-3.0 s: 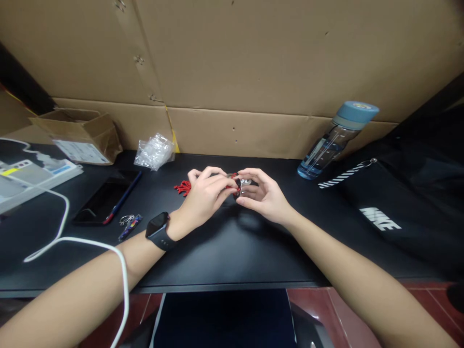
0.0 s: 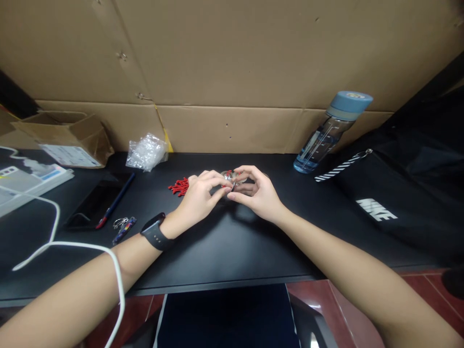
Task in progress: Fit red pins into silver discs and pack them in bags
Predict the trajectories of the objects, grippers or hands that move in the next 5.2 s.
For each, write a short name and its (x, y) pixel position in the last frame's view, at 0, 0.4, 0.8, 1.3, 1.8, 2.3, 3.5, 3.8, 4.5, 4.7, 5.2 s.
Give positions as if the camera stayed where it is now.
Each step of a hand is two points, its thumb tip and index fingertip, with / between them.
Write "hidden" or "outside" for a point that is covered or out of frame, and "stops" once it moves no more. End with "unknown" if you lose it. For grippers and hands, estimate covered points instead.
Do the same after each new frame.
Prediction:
silver disc: (232, 184) (231, 188) (228, 193) (230, 187) (229, 189) (229, 189) (223, 188) stops
silver disc: hidden hidden hidden hidden hidden hidden (261, 180) (261, 180) (262, 180) (262, 179) (256, 170)
left hand: (228, 187)/(231, 190) (226, 188)/(228, 192) (231, 192)/(229, 197) (227, 188)/(227, 191) (234, 199)/(232, 180) (234, 197)/(231, 180) (223, 184)/(221, 186) (220, 181)/(221, 179) (191, 178)/(189, 177) (189, 174)/(188, 175) (183, 169)/(183, 172)
right hand: (229, 199)/(236, 173) (228, 203)/(235, 174) (227, 208)/(229, 176) (226, 201)/(235, 174) (230, 194)/(237, 175) (233, 190)/(235, 191) (263, 166)/(262, 163) (260, 175)/(258, 168) (262, 186)/(260, 174) (262, 183)/(260, 170) (256, 180)/(254, 164)

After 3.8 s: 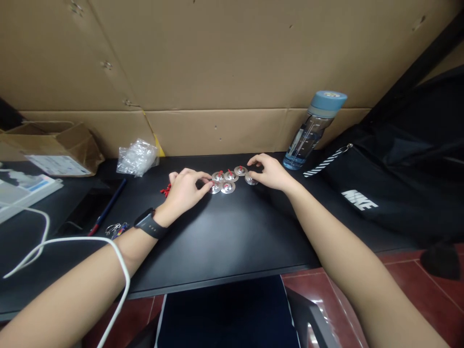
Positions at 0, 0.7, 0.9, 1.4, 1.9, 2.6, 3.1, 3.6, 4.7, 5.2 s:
silver disc: (251, 179) (252, 178) (252, 177) (245, 169) (227, 181) (224, 183) stops
red loop pin: hidden hidden (180, 177) (180, 174) (209, 178) (221, 184) (220, 186) (222, 187) stops
left hand: (212, 182)/(212, 180) (183, 180)/(181, 179) (181, 177)/(181, 177) (175, 172)/(175, 175) (212, 182)/(212, 181) (218, 186)/(220, 184) (219, 185)/(220, 185) (218, 186)/(220, 187) (223, 194)/(222, 177) (224, 193)/(222, 176)
right hand: (250, 173)/(248, 167) (253, 184)/(251, 173) (253, 182)/(250, 169) (246, 178)/(244, 163) (227, 196)/(223, 171) (225, 199)/(224, 171) (223, 201)/(223, 173) (222, 203)/(222, 175) (220, 196)/(225, 171) (224, 185)/(226, 186)

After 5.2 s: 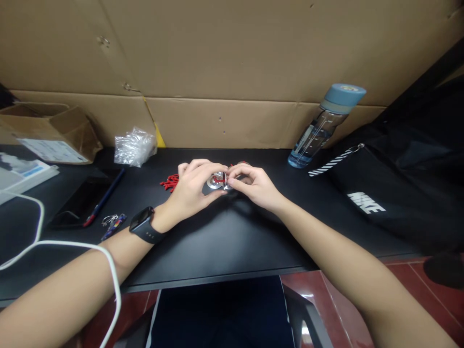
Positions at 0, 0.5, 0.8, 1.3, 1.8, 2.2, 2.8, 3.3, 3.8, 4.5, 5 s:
silver disc: (223, 180) (227, 179) (249, 171) (241, 178) (242, 179) (242, 179) (242, 179) hidden hidden hidden hidden
red loop pin: (226, 179) (235, 176) (253, 169) (243, 175) (244, 176) (244, 176) (244, 176) hidden hidden hidden hidden
silver disc: hidden hidden hidden hidden (259, 171) (261, 171) (260, 166) (238, 175) (225, 181) stops
red loop pin: hidden hidden hidden hidden hidden hidden (171, 175) (200, 171) (218, 182) (225, 186) (225, 185)
left hand: (226, 189)/(226, 171) (223, 188)/(226, 169) (209, 173)/(212, 164) (206, 171)/(210, 167) (191, 167)/(198, 163) (173, 175)/(180, 175) (172, 176)/(172, 177) (195, 174)/(196, 172) (219, 184)/(221, 183) (224, 187)/(225, 187) (224, 185)/(223, 186)
right hand: (227, 181)/(229, 182) (242, 175)/(241, 177) (255, 166)/(255, 168) (247, 175)/(247, 177) (250, 177)/(248, 172) (254, 180)/(250, 171) (256, 176)/(254, 166) (238, 184)/(236, 169) (228, 196)/(226, 171) (230, 197)/(228, 168) (230, 199)/(227, 169)

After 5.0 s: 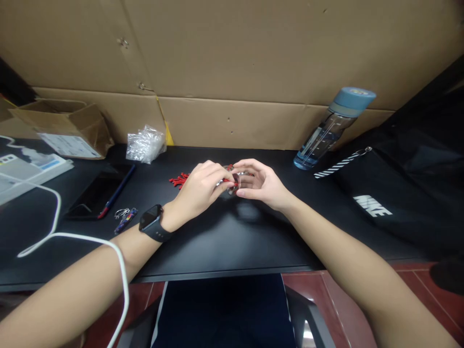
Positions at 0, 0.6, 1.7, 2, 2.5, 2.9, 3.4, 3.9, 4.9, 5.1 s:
silver disc: (236, 182) (232, 182) (234, 180) (233, 181) (232, 182) (232, 182) (233, 183) (232, 182) (236, 206) (244, 226)
red loop pin: (233, 184) (226, 180) (227, 180) (226, 181) (227, 181) (229, 181) (231, 182) (235, 180) (244, 209) (250, 229)
left hand: (232, 183)/(231, 184) (230, 179)/(231, 181) (228, 182)/(230, 182) (227, 181)/(230, 181) (228, 181)/(230, 183) (230, 180)/(232, 183) (236, 196)/(239, 174) (236, 194)/(238, 173) (239, 220)/(243, 199) (245, 242)/(252, 223)
right hand: (239, 197)/(236, 168) (230, 198)/(235, 171) (230, 195)/(237, 171) (230, 195)/(236, 171) (230, 198)/(236, 171) (233, 185)/(240, 170) (236, 176)/(238, 170) (234, 182)/(236, 182) (261, 159)/(260, 158) (265, 163)/(261, 159)

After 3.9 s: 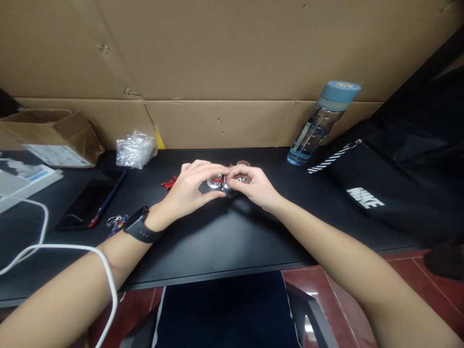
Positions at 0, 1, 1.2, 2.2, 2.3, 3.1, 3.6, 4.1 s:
silver disc: (223, 183) (227, 206) (236, 226) (226, 194) (223, 191) (189, 171) (183, 162) (185, 163)
red loop pin: (226, 180) (236, 209) (243, 229) (234, 191) (231, 186) (193, 169) (187, 159) (189, 158)
left hand: (228, 194)/(229, 173) (231, 220)/(236, 198) (238, 242)/(245, 222) (231, 203)/(232, 185) (229, 197)/(228, 182) (197, 175)/(194, 168) (192, 170)/(181, 162) (193, 170)/(192, 163)
right hand: (226, 182)/(228, 182) (252, 158)/(251, 156) (257, 161)/(253, 158) (244, 179)/(240, 176) (243, 183)/(237, 180) (250, 168)/(245, 168) (254, 166)/(248, 164) (255, 165)/(249, 164)

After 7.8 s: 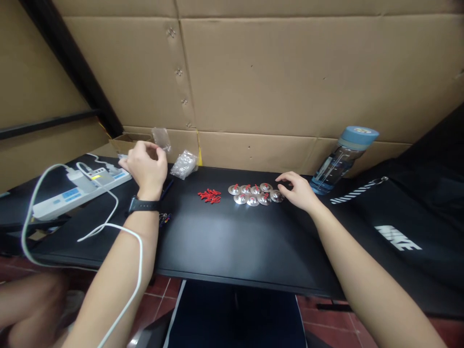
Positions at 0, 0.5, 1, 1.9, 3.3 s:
silver disc: (240, 199) (240, 199) (240, 206) (252, 199) (250, 197)
red loop pin: (241, 196) (241, 199) (242, 202) (255, 194) (254, 196)
silver disc: (234, 190) (234, 190) (234, 190) (243, 186) (247, 191)
small clear plastic bag: (162, 139) (236, 173) (243, 178) stops
left hand: (161, 151)/(160, 150) (225, 181)/(229, 180) (234, 189)/(240, 186) (239, 187)/(238, 188) (247, 190)/(246, 191)
right hand: (279, 185)/(275, 182) (246, 199)/(242, 194) (243, 202)/(244, 203) (254, 192)/(254, 196) (248, 199)/(251, 194)

